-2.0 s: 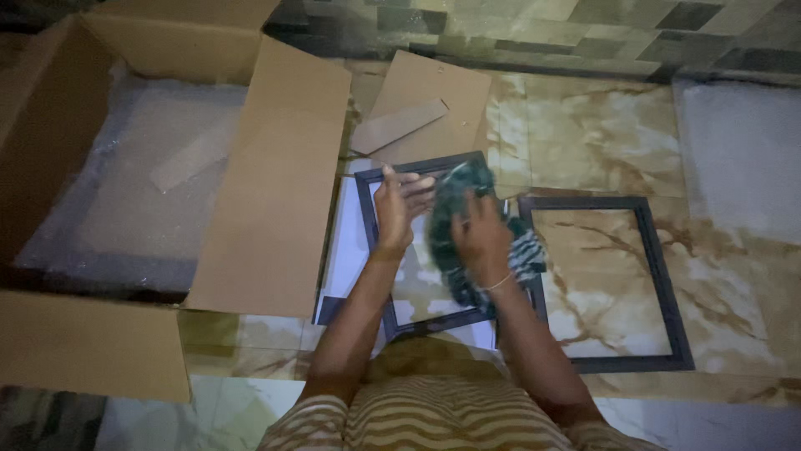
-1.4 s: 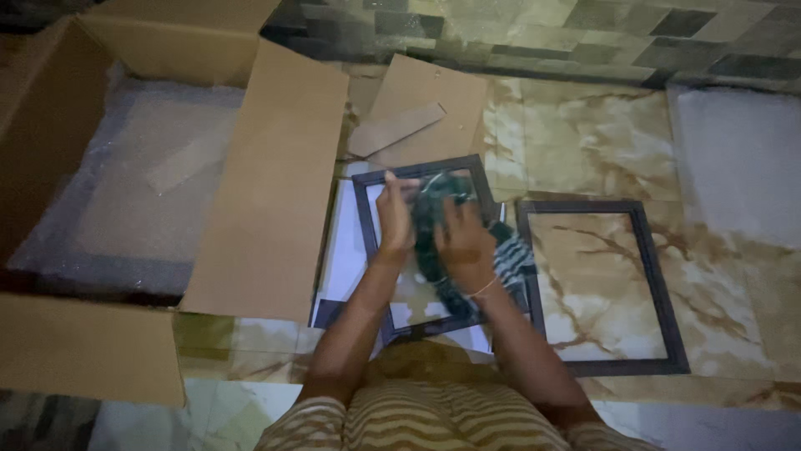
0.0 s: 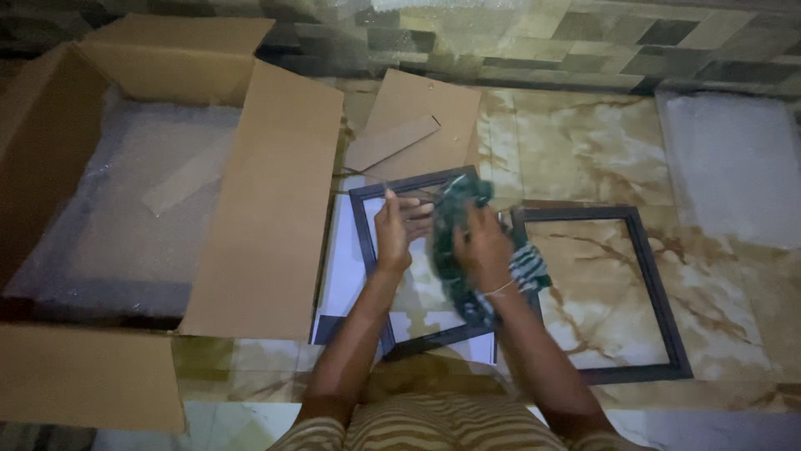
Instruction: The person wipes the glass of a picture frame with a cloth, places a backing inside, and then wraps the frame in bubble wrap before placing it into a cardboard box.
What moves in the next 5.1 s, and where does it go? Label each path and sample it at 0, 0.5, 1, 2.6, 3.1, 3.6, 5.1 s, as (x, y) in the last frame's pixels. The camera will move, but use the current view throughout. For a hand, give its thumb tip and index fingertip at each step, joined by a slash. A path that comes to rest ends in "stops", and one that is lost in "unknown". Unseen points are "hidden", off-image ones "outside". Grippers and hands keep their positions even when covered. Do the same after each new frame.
green checked cloth: (481, 251) (563, 228) (559, 236) (503, 207) (478, 236) (438, 238) (439, 244)
left hand: (388, 192)/(417, 202) (397, 192)/(425, 208) (441, 184)/(424, 174) (385, 205)/(439, 184) (377, 196)/(436, 210) (398, 196)/(448, 189) (398, 190)/(436, 177)
right hand: (457, 229)/(465, 206) (546, 200)/(557, 179) (546, 205)/(556, 178) (472, 176)/(482, 154) (444, 226)/(444, 197) (396, 241)/(385, 210) (390, 263)/(381, 229)

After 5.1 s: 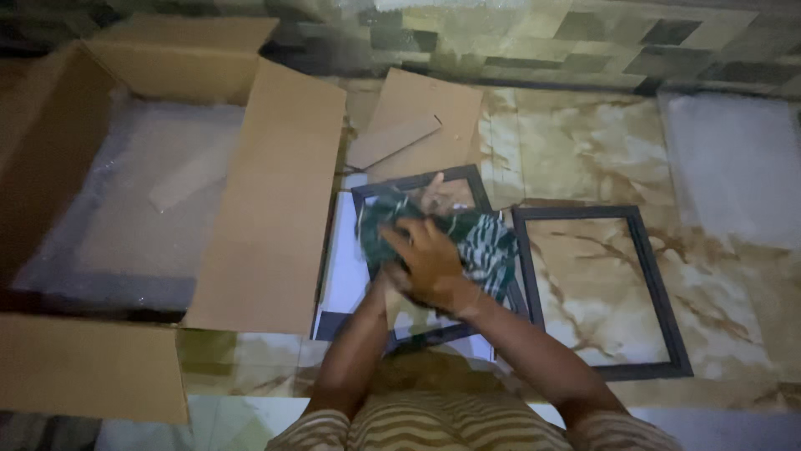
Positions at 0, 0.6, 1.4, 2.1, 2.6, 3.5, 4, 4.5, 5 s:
green checked cloth: (438, 241) (472, 204) (443, 220) (452, 207) (453, 207) (485, 220) (508, 229) (468, 253) (475, 242)
left hand: (398, 187)/(436, 175) (410, 182)/(451, 180) (394, 209)/(407, 189) (385, 170)/(404, 152) (384, 163)/(414, 154) (404, 174)/(444, 179) (391, 173)/(447, 167) (399, 181)/(455, 182) (397, 184)/(450, 183)
right hand: (390, 258)/(381, 225) (429, 176)/(446, 158) (400, 215)/(403, 182) (408, 199)/(409, 173) (407, 192)/(414, 167) (445, 195)/(462, 179) (475, 199)/(493, 178) (435, 257)/(434, 222) (441, 226)/(455, 201)

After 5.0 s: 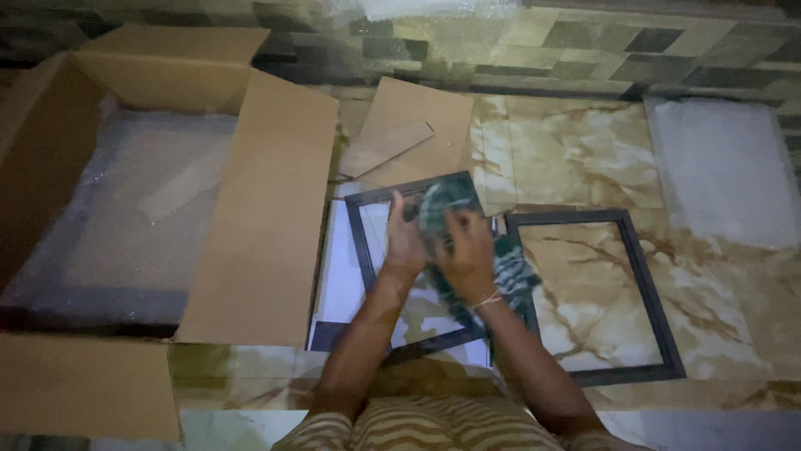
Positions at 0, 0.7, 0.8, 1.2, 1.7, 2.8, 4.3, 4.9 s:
green checked cloth: (471, 248) (450, 251) (436, 262) (503, 223) (460, 265) (492, 267) (577, 247) (577, 247)
clear glass pane: (428, 246) (426, 247) (425, 251) (434, 252) (432, 252) (436, 256) (427, 271) (426, 268)
left hand: (393, 192)/(445, 190) (413, 219)/(426, 208) (413, 222)/(435, 214) (409, 203)/(461, 210) (412, 215)/(454, 203) (403, 203)/(464, 201) (351, 250)/(344, 242) (375, 258)/(360, 247)
right hand: (437, 232)/(450, 208) (410, 250)/(412, 218) (397, 277)/(388, 236) (469, 187)/(488, 168) (414, 280)/(409, 245) (459, 280)/(453, 247) (511, 245)/(505, 240) (492, 246)/(485, 245)

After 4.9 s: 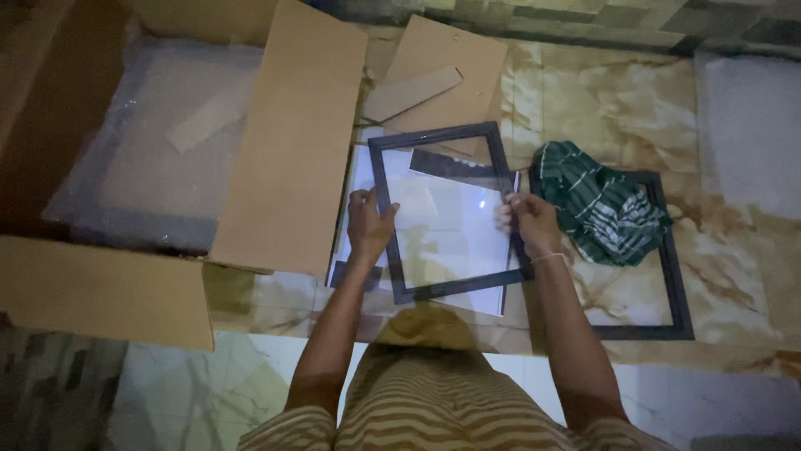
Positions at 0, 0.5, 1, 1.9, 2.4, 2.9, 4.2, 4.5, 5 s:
black picture frame: (448, 210) (445, 208) (442, 206) (444, 209) (485, 217) (517, 211) (465, 200) (464, 197) (456, 195)
clear glass pane: (444, 218) (436, 205) (428, 200) (427, 202) (471, 209) (512, 205) (471, 202) (479, 216) (463, 173)
white paper print with dark band: (452, 229) (452, 229) (452, 229) (452, 229) (452, 229) (450, 228) (440, 177) (460, 166) (436, 190)
left hand: (395, 204)/(380, 192) (394, 203)/(383, 190) (393, 202)/(382, 185) (394, 197)/(384, 180) (413, 185)/(417, 178) (420, 171)/(405, 163) (460, 112)/(465, 106) (467, 96)/(473, 92) (424, 126)/(426, 125)
right hand: (514, 201)/(506, 199) (505, 204)/(508, 197) (500, 220)/(508, 201) (505, 208)/(509, 210) (570, 216)/(559, 232) (606, 223)/(589, 238) (544, 192)/(533, 208) (536, 187)/(532, 209) (514, 187)/(517, 185)

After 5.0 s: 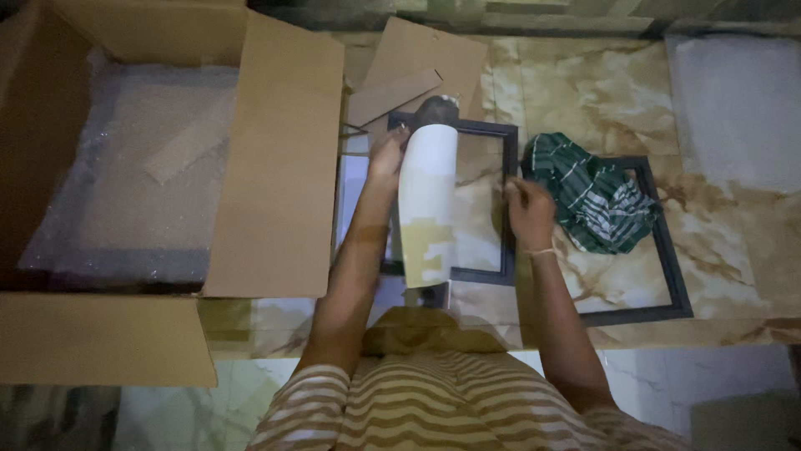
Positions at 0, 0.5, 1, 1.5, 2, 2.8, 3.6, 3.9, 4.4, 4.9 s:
black picture frame: (449, 198) (449, 198) (449, 198) (449, 198) (445, 198) (447, 200) (450, 204) (449, 208) (447, 212) (439, 217)
white paper print with dark band: (428, 194) (414, 200) (419, 205) (447, 204) (448, 202) (448, 201) (450, 205) (450, 209) (447, 214) (442, 220)
left hand: (409, 129)/(410, 128) (423, 148)/(432, 148) (420, 149)/(440, 153) (391, 142)/(413, 142) (406, 176)/(403, 162) (395, 183)/(381, 181) (383, 186)/(383, 189) (384, 189)/(383, 194) (384, 191)/(384, 194) (374, 195)/(379, 200)
right hand: (507, 184)/(509, 181) (471, 176)/(449, 187) (466, 178)/(445, 180) (487, 184)/(501, 178) (484, 188)/(515, 157) (498, 182)/(515, 168) (491, 144)/(490, 138) (464, 114)/(472, 110) (444, 104)/(466, 105) (472, 86)/(471, 88)

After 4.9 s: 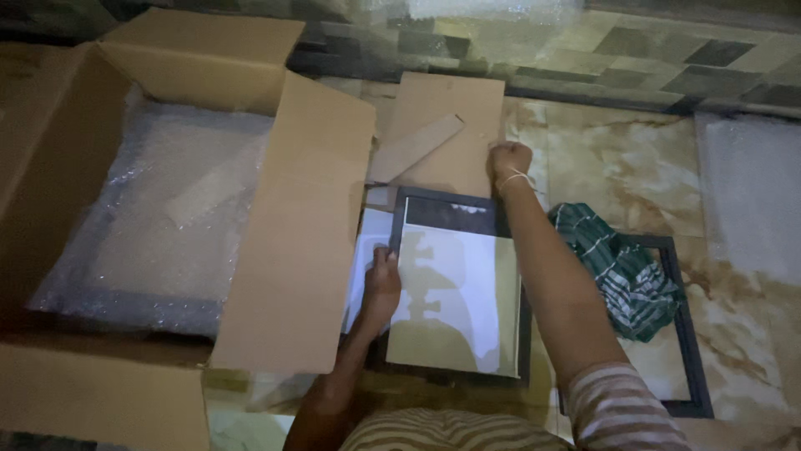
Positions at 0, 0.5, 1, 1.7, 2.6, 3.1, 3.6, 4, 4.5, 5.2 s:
green checked cloth: (619, 273) (619, 273) (619, 273) (619, 273) (619, 273) (619, 282) (567, 256) (558, 246) (581, 256) (500, 221)
black picture frame: (453, 286) (457, 274) (462, 265) (462, 268) (461, 267) (462, 268) (473, 266) stops
white paper print with dark band: (456, 286) (459, 275) (464, 329) hidden hidden hidden hidden hidden hidden hidden
brown backing board with stand: (443, 138) (481, 141) (479, 249) (464, 265) (460, 265) (461, 264) (471, 263) stops
left hand: (390, 257)/(394, 261) (392, 249)/(392, 250) (406, 240)/(395, 240) (408, 245)/(397, 243) (415, 247)/(397, 242) (415, 249)/(398, 243) (428, 245)/(413, 239) stops
right hand: (496, 148)/(495, 149) (538, 172)/(538, 169) (542, 269)/(544, 265) (527, 284)/(530, 278) (511, 287)/(513, 275) (554, 252)/(583, 226) (526, 226)/(522, 206) (507, 219)/(498, 207) (541, 217)/(541, 209) (438, 214)/(425, 198)

